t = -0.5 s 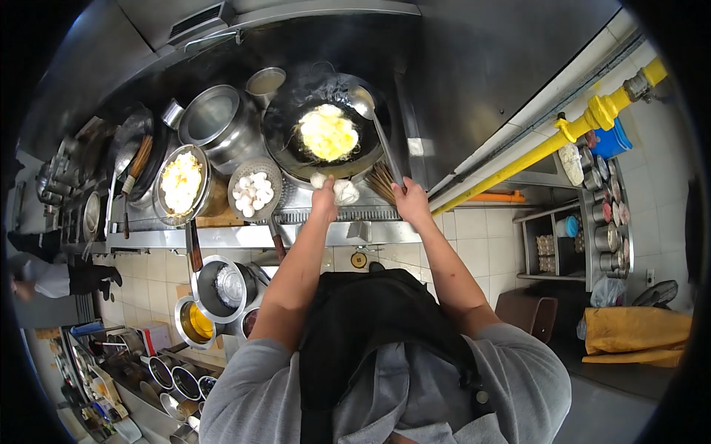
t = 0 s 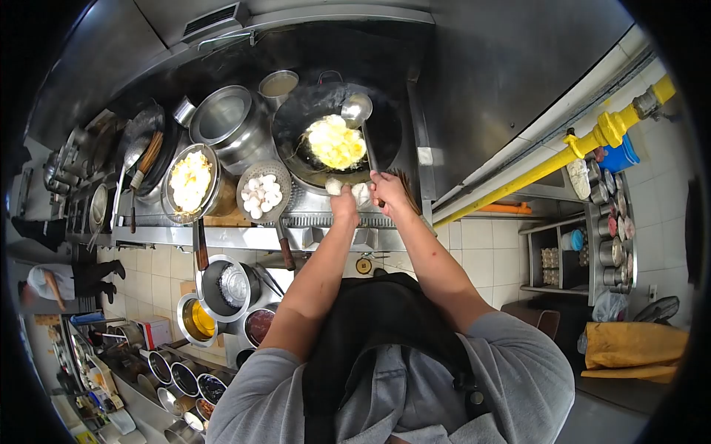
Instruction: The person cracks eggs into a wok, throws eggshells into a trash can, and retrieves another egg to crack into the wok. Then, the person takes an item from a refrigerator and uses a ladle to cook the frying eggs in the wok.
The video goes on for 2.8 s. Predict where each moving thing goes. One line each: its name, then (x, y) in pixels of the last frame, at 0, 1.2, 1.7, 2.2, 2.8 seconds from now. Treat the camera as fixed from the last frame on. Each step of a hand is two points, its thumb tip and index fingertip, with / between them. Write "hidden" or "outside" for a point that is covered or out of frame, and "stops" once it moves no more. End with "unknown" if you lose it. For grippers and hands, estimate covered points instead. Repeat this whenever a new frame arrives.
long metal ladle: (362, 123) (367, 124) (369, 131) (381, 129) (362, 129)
white cloth: (349, 191) (346, 252) (343, 254) (353, 255) (346, 260)
left hand: (348, 183)/(351, 187) (347, 241)/(347, 238) (345, 247)/(345, 243) (356, 250)/(357, 245) (349, 257)/(350, 249)
right hand: (373, 172)/(372, 180) (380, 175)/(382, 183) (397, 181)/(394, 187) (405, 189)/(412, 192) (385, 173)/(382, 179)

